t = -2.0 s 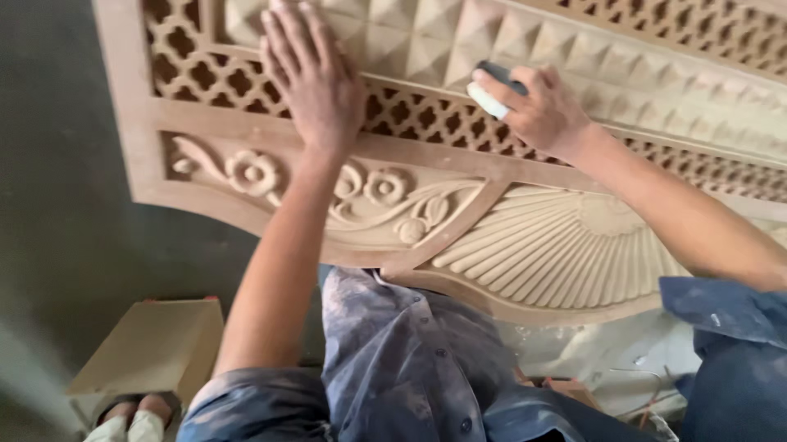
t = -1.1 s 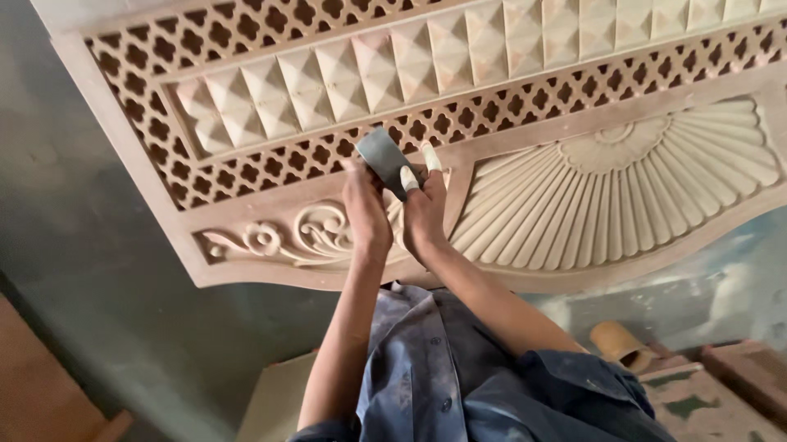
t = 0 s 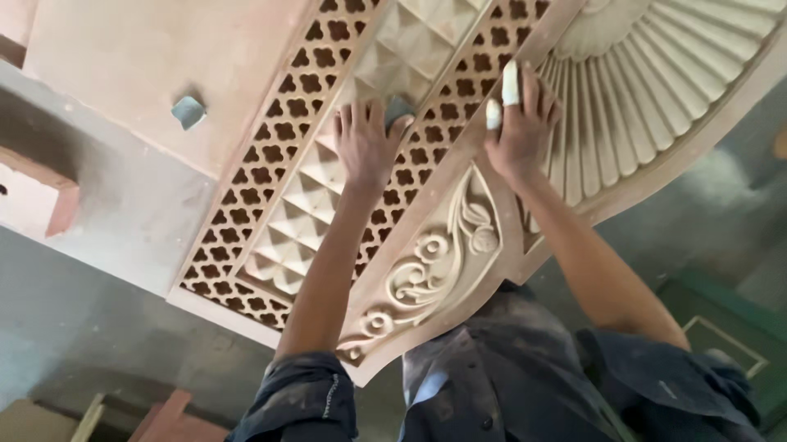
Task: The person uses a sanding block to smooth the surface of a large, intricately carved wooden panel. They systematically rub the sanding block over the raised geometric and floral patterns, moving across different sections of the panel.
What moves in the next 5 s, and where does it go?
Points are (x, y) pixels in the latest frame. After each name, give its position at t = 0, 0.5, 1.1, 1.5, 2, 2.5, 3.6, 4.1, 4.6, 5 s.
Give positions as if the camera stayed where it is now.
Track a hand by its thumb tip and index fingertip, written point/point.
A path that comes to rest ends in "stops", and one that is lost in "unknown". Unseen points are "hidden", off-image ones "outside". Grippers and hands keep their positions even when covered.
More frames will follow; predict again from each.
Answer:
grey sanding pad: (393, 113) (341, 155) (388, 119) (386, 113) (378, 137) (390, 107) (444, 9) outside outside (413, 64)
left hand: (393, 136)/(374, 118) (356, 156)/(336, 154) (381, 136)/(375, 124) (388, 136)/(369, 133) (388, 130)/(380, 116) (402, 110)/(390, 93) (448, 26)/(431, 7) outside outside (420, 68)/(414, 20)
right hand: (492, 108)/(513, 72) (491, 114)/(505, 79) (489, 117)/(505, 80) (486, 117)/(502, 84) (485, 117)/(504, 83) (478, 112)/(499, 80) stops

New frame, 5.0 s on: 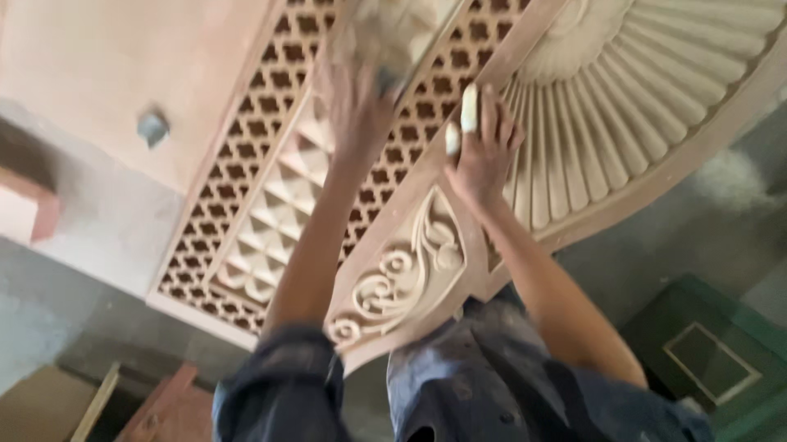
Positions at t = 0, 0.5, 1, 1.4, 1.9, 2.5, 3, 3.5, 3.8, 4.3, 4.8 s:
grey sanding pad: (384, 82) (347, 156) (314, 207) (332, 188) (329, 202) (298, 142) (297, 133) (297, 140) (298, 139) (302, 151) (334, 161)
left hand: (392, 85)/(382, 40) (349, 163)/(345, 130) (326, 206)/(297, 172) (338, 190)/(324, 163) (329, 217)/(323, 188) (312, 137)/(312, 117) (300, 150)/(313, 121) (301, 159)/(328, 129) (303, 153)/(327, 129) (311, 163)/(326, 136) (324, 173)/(345, 146)
right hand: (452, 136)/(471, 98) (464, 126)/(481, 91) (466, 120)/(484, 87) (465, 117)/(480, 86) (461, 115)/(481, 79) (462, 118)/(478, 83) (455, 107)/(475, 90) (455, 112)/(479, 81) (453, 110)/(479, 78) (455, 116)/(478, 83) (452, 118)/(479, 82)

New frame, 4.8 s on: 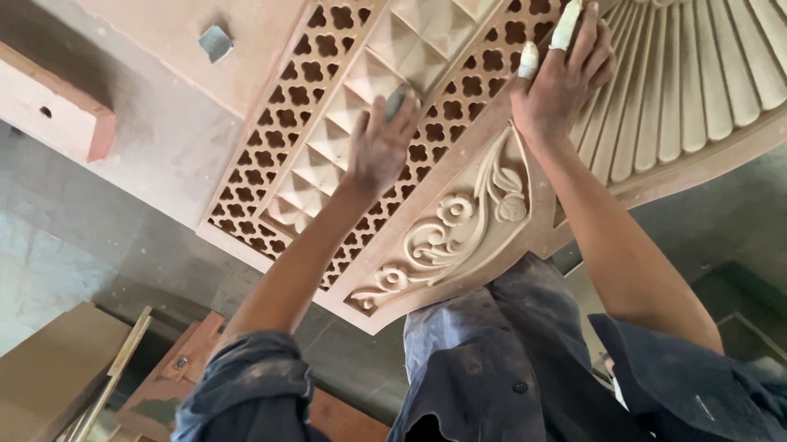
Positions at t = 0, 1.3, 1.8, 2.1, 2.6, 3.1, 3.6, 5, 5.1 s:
grey sanding pad: (395, 102) (374, 82) (381, 78) (378, 86) (385, 109) (372, 64) (378, 67) (384, 66) (405, 89)
left hand: (383, 115)/(409, 86) (386, 109)/(400, 85) (368, 120)/(397, 89) (363, 122)/(396, 84) (367, 130)/(407, 92) (357, 91)/(383, 57) (361, 85)/(392, 62) (404, 107)/(403, 65) (417, 122)/(417, 82)
right hand: (534, 57)/(574, 12) (527, 77)/(553, 40) (528, 75)/(556, 36) (525, 79)/(555, 36) (530, 70)/(553, 49) (533, 52)/(570, 17) (533, 56)/(566, 17) (527, 77)/(560, 32) (526, 76)/(556, 35)

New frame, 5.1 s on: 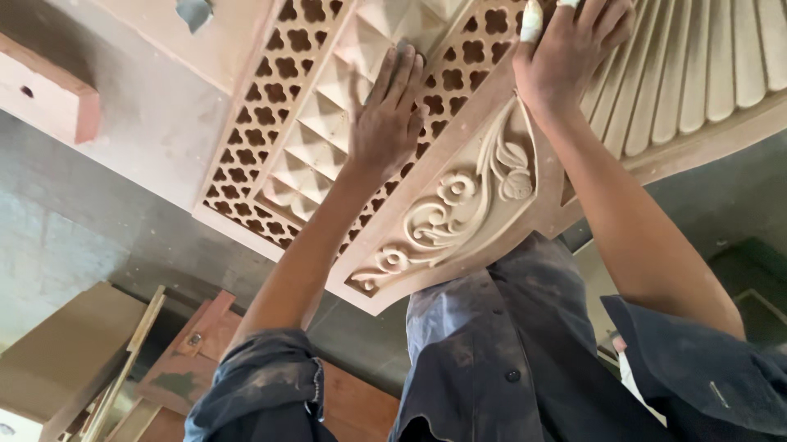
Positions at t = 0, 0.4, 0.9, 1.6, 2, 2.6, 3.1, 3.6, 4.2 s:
grey sanding pad: (401, 56) (402, 42) (384, 68) (374, 58) (375, 65) (371, 33) (371, 35) (387, 9) outside
left hand: (415, 92)/(414, 47) (423, 90)/(425, 46) (416, 88)/(416, 43) (413, 90)/(404, 42) (409, 84)/(401, 35) (413, 56)/(399, 5) (410, 63)/(409, 16) (421, 55)/(420, 8) (374, 32)/outside
right hand: (534, 37)/outside (535, 25)/outside (531, 27)/outside (530, 31)/outside (533, 25)/outside (535, 26)/outside (530, 32)/(563, 10) (528, 24)/(564, 4) (530, 16)/outside

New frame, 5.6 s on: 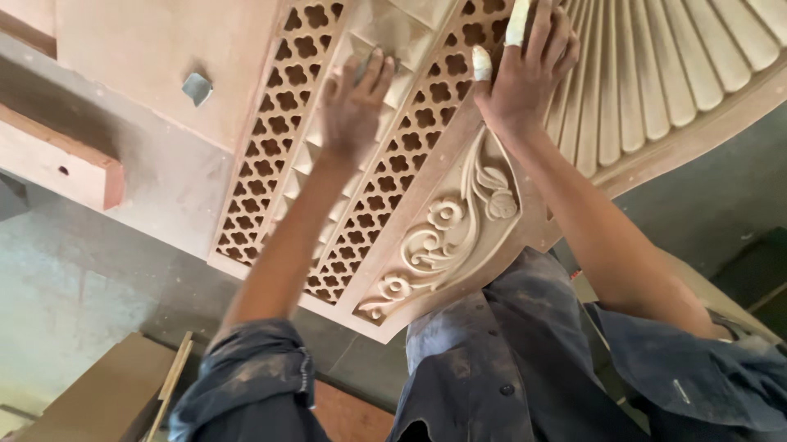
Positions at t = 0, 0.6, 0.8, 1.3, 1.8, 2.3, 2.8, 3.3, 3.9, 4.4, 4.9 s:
grey sanding pad: (366, 69) (354, 64) (353, 53) (353, 56) (377, 83) (364, 49) (406, 83) (369, 57) (377, 69) stops
left hand: (349, 84)/(378, 47) (341, 87)/(371, 50) (353, 66)/(374, 34) (367, 84)/(387, 47) (365, 104)/(393, 57) (368, 98)/(378, 49) (383, 99)/(409, 63) (376, 95)/(394, 63) (381, 101)/(394, 60) (392, 90)/(393, 50) (362, 88)/(385, 49)
right hand: (488, 57)/(518, 26) (482, 68)/(514, 13) (466, 40)/outside (449, 12)/outside (447, 17)/outside (446, 19)/outside (445, 18)/outside (444, 22)/(483, 1) (441, 16)/outside (441, 13)/outside (439, 12)/outside

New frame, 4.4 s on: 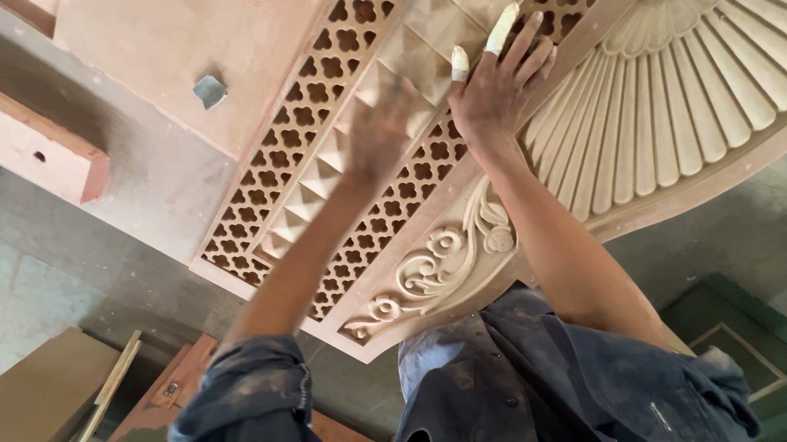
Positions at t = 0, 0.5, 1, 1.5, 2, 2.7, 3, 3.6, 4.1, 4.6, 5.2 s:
grey sanding pad: (396, 95) (396, 96) (384, 79) (383, 84) (372, 81) (383, 80) (380, 82) (380, 82) (375, 83) (404, 237) (532, 225)
left hand: (402, 116)/(409, 80) (373, 110)/(401, 77) (370, 106)/(388, 73) (369, 110)/(384, 74) (371, 100)/(400, 76) (379, 108)/(409, 85) (374, 115)/(408, 83) (379, 108)/(402, 92) (379, 120)/(416, 95) (397, 252)/(393, 228) (535, 235)/(518, 215)
right hand: (460, 52)/(514, 18) (459, 52)/(512, 13) (462, 60)/(503, 39) (461, 61)/(517, 12) (463, 61)/(519, 17) (462, 58)/(516, 19) (461, 63)/(503, 42) (463, 63)/(498, 57) (464, 64)/(503, 49) (465, 59)/(511, 22) (479, 89)/(484, 35)

